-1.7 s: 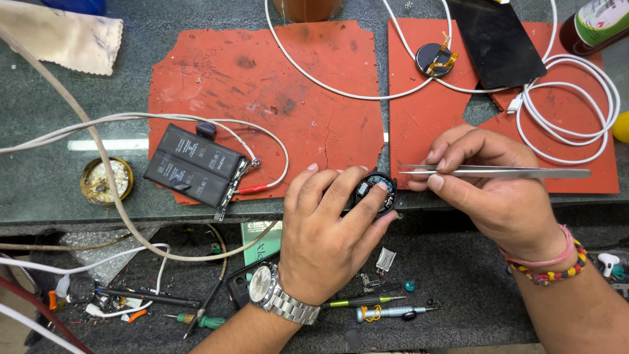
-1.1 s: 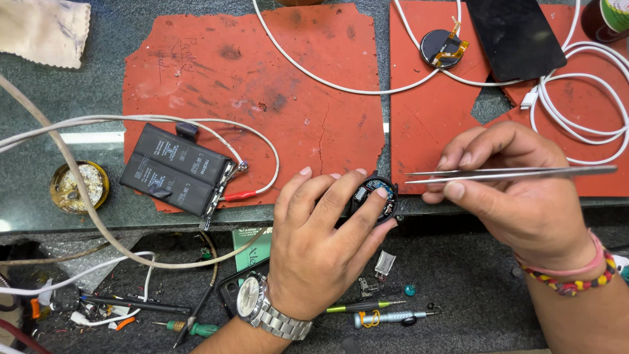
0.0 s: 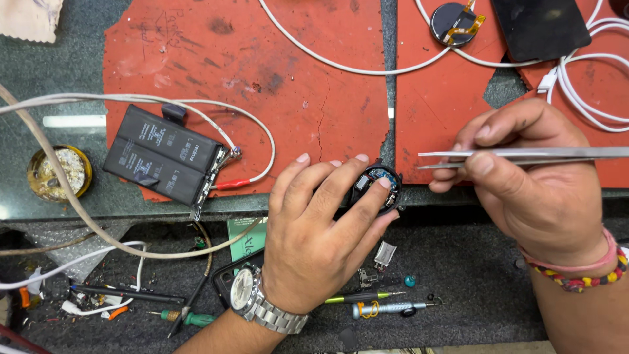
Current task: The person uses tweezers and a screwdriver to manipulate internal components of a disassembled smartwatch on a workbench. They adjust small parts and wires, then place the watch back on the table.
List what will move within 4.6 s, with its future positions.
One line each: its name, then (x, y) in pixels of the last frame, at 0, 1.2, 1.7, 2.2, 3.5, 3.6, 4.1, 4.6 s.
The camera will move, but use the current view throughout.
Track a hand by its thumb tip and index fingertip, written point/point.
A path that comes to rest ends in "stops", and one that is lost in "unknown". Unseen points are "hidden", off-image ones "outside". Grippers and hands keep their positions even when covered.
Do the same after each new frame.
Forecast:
open black smartwatch body: (376, 189) (378, 187) (379, 187) (380, 185) (386, 184) stops
metal tweezers: (531, 155) (461, 259) stops
grey-blue screwdriver with yellow band: (389, 309) (364, 309) (375, 312) (425, 303) (502, 176) (496, 172) (484, 167) (485, 184)
left hand: (388, 218)/(384, 182) (392, 216)/(387, 181) (393, 214)/(388, 179) (394, 215)/(388, 178) (399, 216)/(395, 180) stops
right hand: (488, 164)/(488, 148) (402, 324)/(391, 318) (408, 322)/(400, 310) (436, 317)/(425, 301) (488, 177)/(513, 144) (478, 175)/(503, 149) (473, 168)/(504, 149) (472, 201)/(508, 205)

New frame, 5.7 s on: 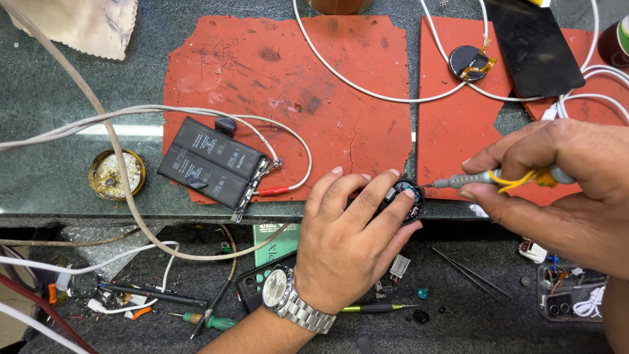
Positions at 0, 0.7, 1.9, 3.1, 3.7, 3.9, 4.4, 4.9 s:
open black smartwatch body: (401, 200) (400, 200) (399, 201) (397, 202) (400, 214) (404, 219) (409, 219) (410, 218)
grey-blue screwdriver with yellow band: (486, 178) (476, 178) (480, 171) (533, 205) (477, 251) (434, 269) (421, 272) (422, 274)
left hand: (414, 229)/(410, 194) (412, 229)/(408, 194) (411, 230)/(406, 194) (406, 229)/(405, 193) (402, 243)/(391, 198) (397, 247)/(393, 205) (396, 244)/(402, 214) (401, 248)/(401, 216)
right hand: (468, 188)/(504, 170) (454, 190)/(463, 160) (453, 187)/(464, 141) (528, 193)/(542, 128) (452, 253)/(451, 212) (420, 273)/(412, 221) (414, 276)/(404, 224) (410, 274)/(408, 223)

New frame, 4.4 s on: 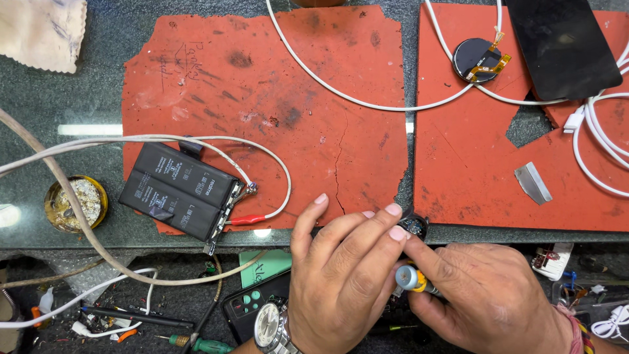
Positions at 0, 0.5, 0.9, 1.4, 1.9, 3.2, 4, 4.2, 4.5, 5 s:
open black smartwatch body: (410, 229) (411, 229) (413, 230) (413, 230) (413, 229) (434, 284) (418, 283) (418, 283) (423, 277) (435, 270)
grey-blue screwdriver with yellow band: (423, 283) (424, 287) (425, 287) (425, 286) (430, 284) (495, 269) (480, 276) (480, 276) (486, 273) (497, 285)
left hand: (395, 257)/(400, 231) (400, 261)/(399, 233) (399, 260)/(400, 232) (400, 259)/(400, 232) (397, 259)/(400, 233) (444, 332)/(421, 250) (417, 285)/(424, 252) (411, 284)/(423, 251) (407, 287)/(423, 244) (410, 306)/(426, 232)
right hand: (416, 285)/(405, 233) (412, 285)/(409, 233) (413, 287)/(410, 232) (417, 285)/(412, 233) (418, 287)/(414, 232) (471, 273)/(467, 246) (451, 283)/(454, 251) (451, 282)/(453, 251) (450, 268)/(462, 245) (449, 280)/(470, 254)

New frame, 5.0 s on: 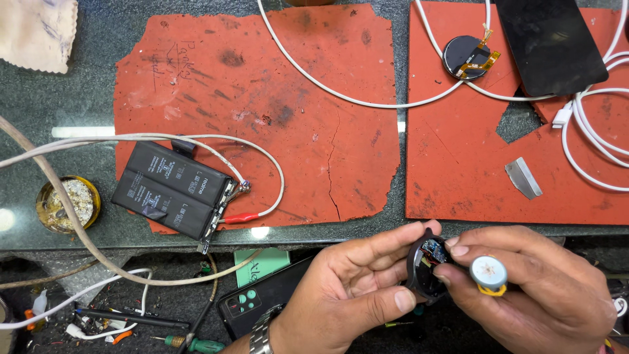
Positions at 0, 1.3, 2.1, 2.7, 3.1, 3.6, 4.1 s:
grey-blue screwdriver with yellow band: (490, 280) (448, 317) (444, 320) (444, 323) (446, 324) (444, 323) (441, 325)
left hand: (405, 302)/(420, 229) (407, 307)/(415, 247) (412, 311)/(419, 254) (413, 315)/(420, 253) (412, 315)/(417, 254) (418, 322)/(421, 270) (416, 323)/(420, 270)
right hand: (444, 277)/(464, 251) (418, 310)/(433, 261) (414, 310)/(432, 266) (431, 308)/(435, 269) (434, 304)/(434, 275) (427, 307)/(438, 275) (429, 322)/(431, 279)

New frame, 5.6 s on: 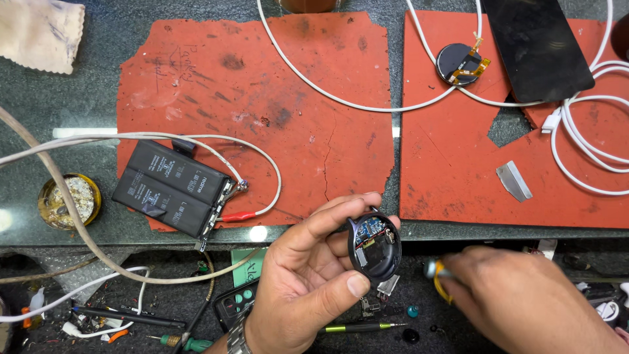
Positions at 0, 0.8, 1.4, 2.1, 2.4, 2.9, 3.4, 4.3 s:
open black smartwatch body: (374, 246) (394, 270) (395, 262) (392, 254) (389, 257) (382, 262) (388, 269) (390, 268)
metal tweezers: hidden hidden hidden hidden hidden (494, 279) (507, 312) (461, 309)
grey-blue screwdriver with yellow band: (444, 270) (458, 260) (474, 247) stops
left hand: (358, 283)/(359, 205) (364, 292)/(387, 212) (363, 272)/(390, 205) (360, 261)/(385, 198) (355, 263)/(385, 202) (355, 262)/(390, 208) (386, 278)/(402, 218) (388, 279)/(402, 220)
right hand: (447, 290)/(455, 273) (452, 301)/(450, 286) (489, 291)/(522, 291) (476, 300)/(473, 260) (496, 297)/(483, 273) (468, 289)/(463, 266) (470, 298)/(499, 280) (432, 304)/(439, 286)

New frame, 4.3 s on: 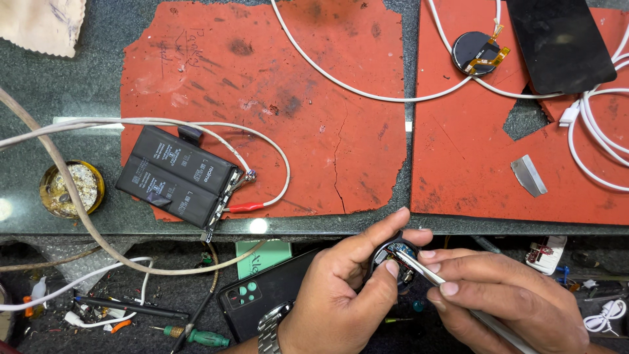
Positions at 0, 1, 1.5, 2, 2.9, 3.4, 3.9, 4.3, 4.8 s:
open black smartwatch body: (395, 263) (398, 267) (397, 267) (399, 269) (400, 273) stops
metal tweezers: (467, 305) (468, 311) (468, 312) (474, 311) (498, 309) (503, 310) (530, 303) (531, 328) (499, 335)
left hand: (393, 274)/(408, 214) (396, 273)/(412, 220) (396, 275)/(412, 220) (399, 276)/(413, 222) (400, 277)/(417, 225) (401, 279)/(420, 229) (404, 277)/(418, 229) stops
right hand: (437, 299)/(445, 282) (437, 307)/(449, 289) (437, 306)/(449, 289) (441, 303)/(454, 285) (454, 294)/(464, 279) (462, 295)/(472, 281) (563, 277)/(507, 311) (471, 288)/(456, 304) (433, 295)/(419, 269)

